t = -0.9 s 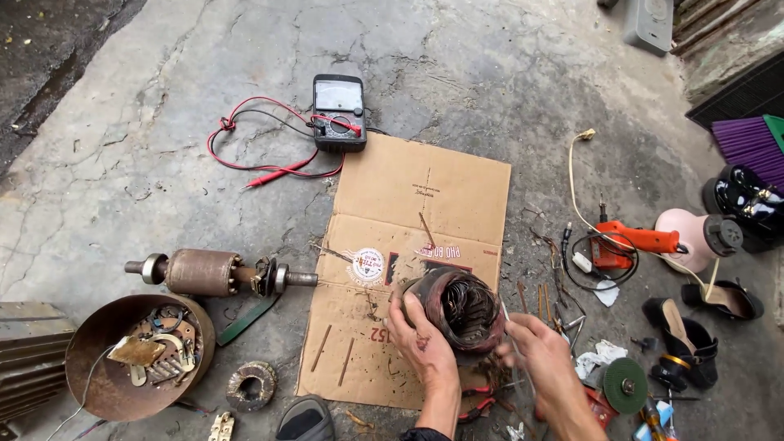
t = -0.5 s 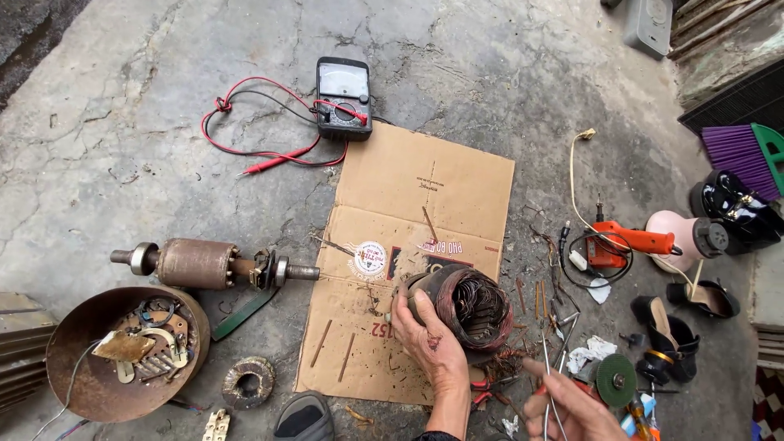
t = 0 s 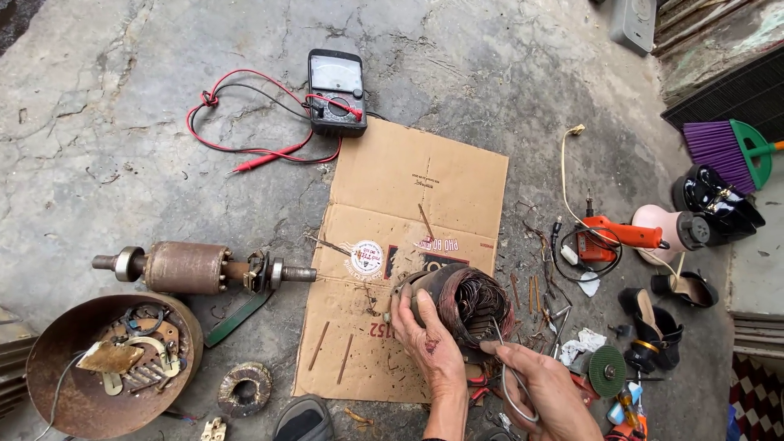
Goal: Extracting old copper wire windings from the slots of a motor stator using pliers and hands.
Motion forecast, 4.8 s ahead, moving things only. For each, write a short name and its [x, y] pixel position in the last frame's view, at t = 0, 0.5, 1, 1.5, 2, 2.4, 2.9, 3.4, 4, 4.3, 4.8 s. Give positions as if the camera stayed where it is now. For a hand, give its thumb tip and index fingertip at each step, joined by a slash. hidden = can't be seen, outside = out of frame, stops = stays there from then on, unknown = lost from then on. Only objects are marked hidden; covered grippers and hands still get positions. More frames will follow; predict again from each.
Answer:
metal scissors: [511, 377] [516, 364] [517, 362] [523, 362] [511, 341] [522, 342] [501, 338] [514, 344] [521, 369] [520, 361] [526, 361]
right hand: [506, 353]/[483, 351] [514, 341]/[495, 346] [516, 336]/[499, 351] [517, 337]/[509, 352] [516, 357]/[528, 375] [531, 356]/[534, 374] [503, 347]/[515, 353] [529, 358]/[533, 371] [525, 350]/[509, 367] [527, 339]/[511, 352] [523, 342]/[521, 364]

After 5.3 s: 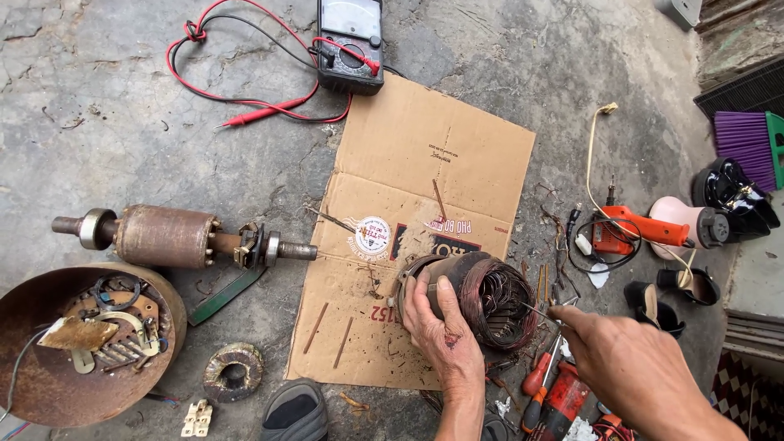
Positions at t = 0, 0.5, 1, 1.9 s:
metal scissors: [552, 320] [541, 310] [529, 299] hidden
right hand: [573, 341]/[566, 319] [538, 299]/[546, 307] [558, 299]/[538, 310] [543, 311]/[535, 315]

